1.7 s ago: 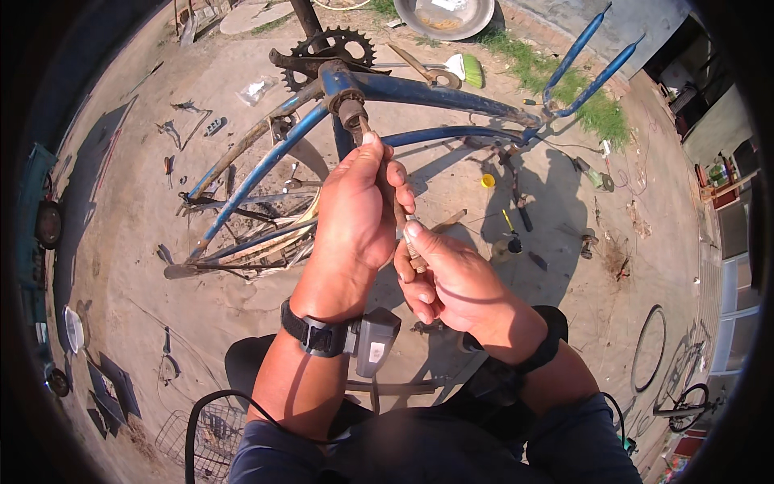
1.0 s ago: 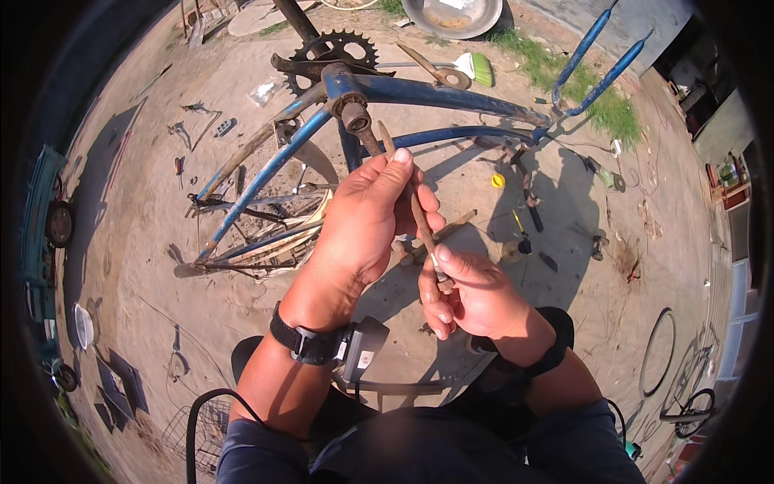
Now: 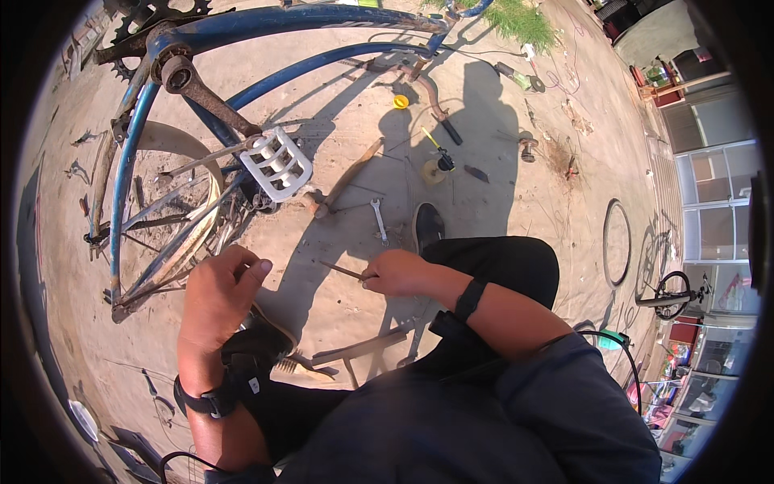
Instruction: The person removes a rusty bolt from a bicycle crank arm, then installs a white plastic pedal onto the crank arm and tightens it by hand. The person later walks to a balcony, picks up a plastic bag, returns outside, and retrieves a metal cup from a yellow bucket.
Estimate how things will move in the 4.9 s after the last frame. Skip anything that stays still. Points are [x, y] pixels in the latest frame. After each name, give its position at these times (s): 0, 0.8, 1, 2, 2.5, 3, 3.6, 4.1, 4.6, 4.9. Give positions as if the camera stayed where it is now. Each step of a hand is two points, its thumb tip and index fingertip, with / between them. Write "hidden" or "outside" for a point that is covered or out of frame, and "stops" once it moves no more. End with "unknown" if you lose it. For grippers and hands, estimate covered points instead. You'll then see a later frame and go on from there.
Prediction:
left hand: [260, 266]/[254, 272] [317, 304]/[306, 303] [324, 306]/[311, 306] [550, 222]/[521, 221] [620, 128]/[603, 123] [637, 127]/[625, 124] [656, 144]/[649, 142] [662, 142]/[656, 141] [672, 142]/[667, 141] [674, 151]/[670, 150]
right hand: [366, 287]/[372, 283] [401, 283]/[395, 263] [386, 284]/[385, 271] [580, 323]/[570, 331] [616, 341]/[603, 346] [649, 295]/[639, 299] [658, 288]/[649, 291] [664, 275]/[656, 278] [677, 249]/[672, 251] [678, 252]/[673, 253]

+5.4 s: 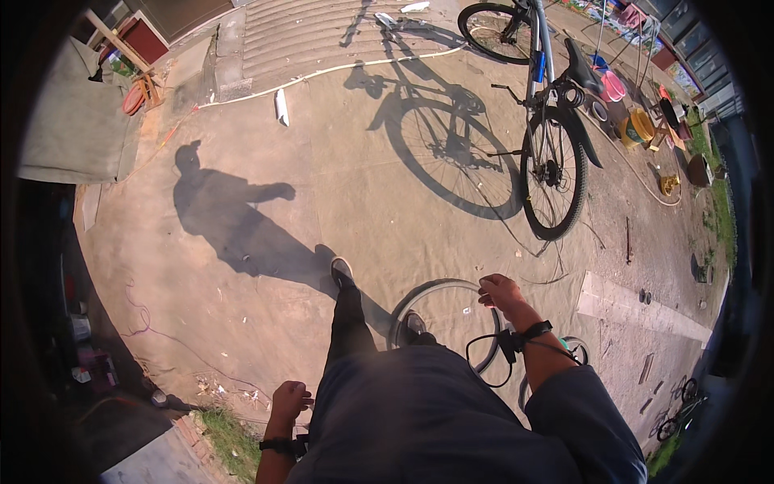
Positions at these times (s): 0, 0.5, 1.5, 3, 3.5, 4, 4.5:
left hand: [302, 384]/[303, 385] [238, 251]/[241, 256] [242, 102]/[244, 110] outside outside outside outside
right hand: [482, 282]/[480, 284] [453, 207]/[453, 213] [405, 62]/[406, 69] outside outside outside outside

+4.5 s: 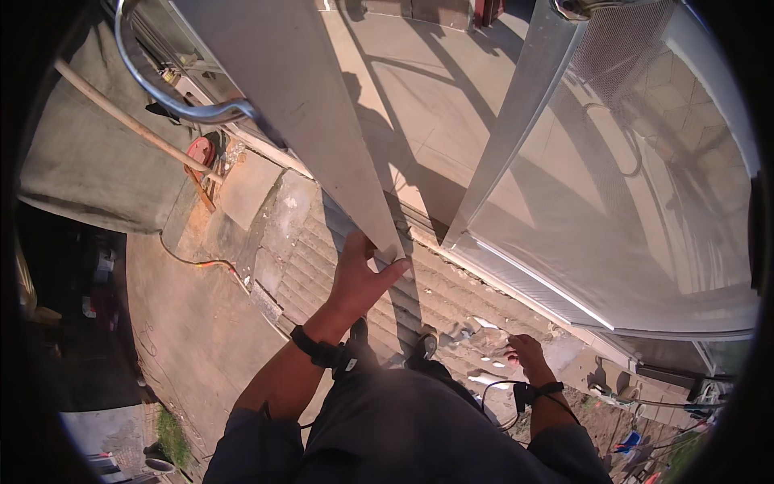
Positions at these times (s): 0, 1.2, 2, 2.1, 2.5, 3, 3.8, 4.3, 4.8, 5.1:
aluminium screen door with curved handle: [272, 91] [175, 106] [134, 6] [134, 6] [134, 6] hidden hidden hidden hidden hidden
left hand: [402, 268]/[387, 250] [265, 199]/[271, 213] outside outside outside outside outside [577, 34]/[570, 33] [658, 88]/[653, 87] [677, 111]/[673, 108]
right hand: [511, 338]/[508, 341] [381, 134]/[384, 144] outside outside outside outside outside [638, 143]/[631, 148] [673, 185]/[666, 187] [712, 218]/[706, 220]

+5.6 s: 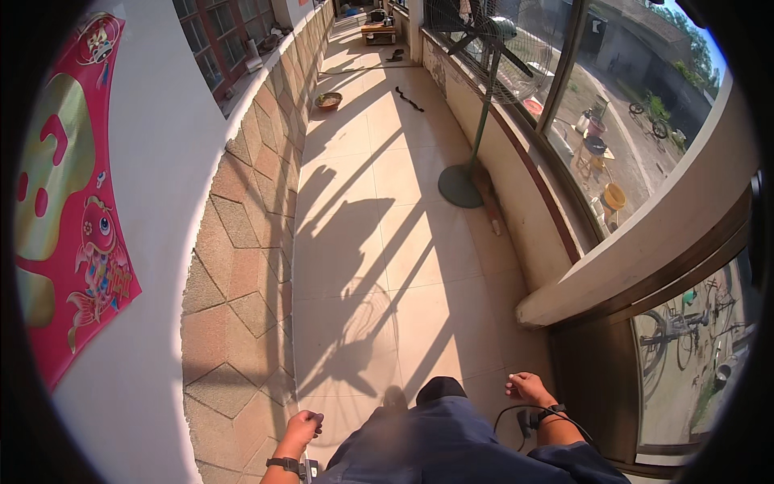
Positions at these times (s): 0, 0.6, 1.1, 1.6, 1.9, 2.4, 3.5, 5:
left hand: [323, 416]/[322, 421] [316, 268]/[315, 277] [309, 149]/[308, 152] [319, 111]/[320, 113] [323, 93]/[324, 96] [327, 61]/[328, 63] [338, 36]/[340, 37] [334, 23]/[335, 24]
right hand: [511, 378]/[509, 382] [454, 193]/[454, 200] [430, 144]/[430, 150] [400, 88]/[401, 93] [394, 73]/[394, 77] [399, 61]/[399, 63] [388, 33]/[389, 35] [359, 16]/[360, 18]

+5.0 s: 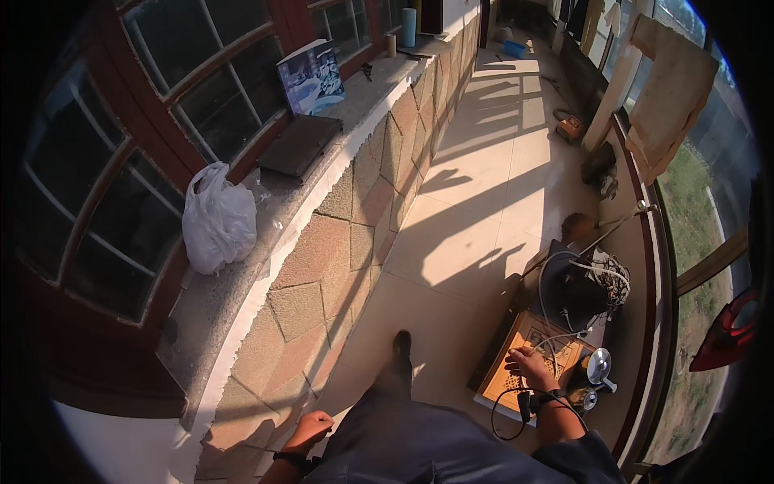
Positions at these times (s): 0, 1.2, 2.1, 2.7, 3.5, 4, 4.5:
thin dark metal rod: hidden [356, 88] [346, 401] outside hidden hidden hidden
left hand: [332, 421]/[332, 424] [359, 94]/[351, 98] [347, 415]/[350, 417] outside outside unknown
right hand: [512, 353]/[509, 355] [528, 217]/[528, 226] [344, 387]/[353, 388] outside unknown

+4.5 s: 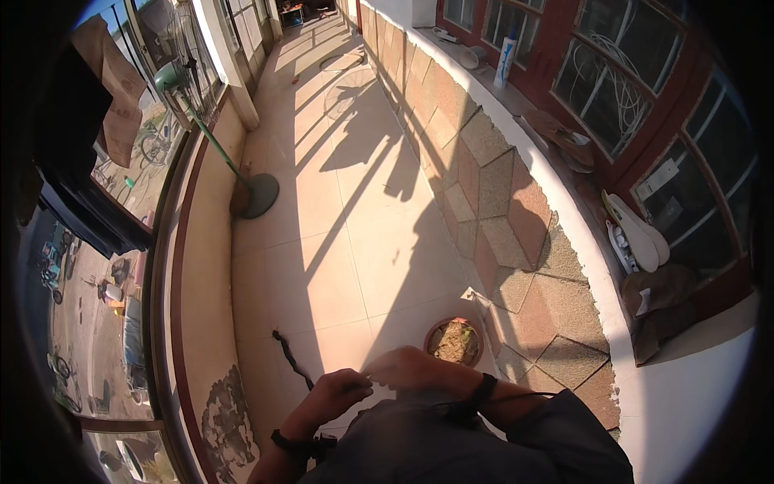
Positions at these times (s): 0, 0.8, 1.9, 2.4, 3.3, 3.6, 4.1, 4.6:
thin dark metal rod: hidden hidden [353, 63] [325, 34] [309, 22] [300, 25] [285, 28] [249, 42]
aluminium screen door: hidden [237, 23] [237, 23] [237, 23] [237, 23] [237, 23] [228, 22] [205, 37]
left hand: [368, 393]/[368, 386] [280, 156]/[279, 163] [276, 69]/[275, 73] [277, 58]/[277, 63] [260, 21]/[258, 20] [248, 14]/[247, 12] [236, 18]/[234, 15] [211, 32]/[209, 29]
right hand: [374, 380]/[367, 375] [404, 160]/[404, 166] [354, 62]/[354, 65] [326, 33]/[328, 35] [309, 21]/[309, 23] [300, 24]/[300, 25] [283, 28]/[284, 29] [249, 42]/[250, 43]

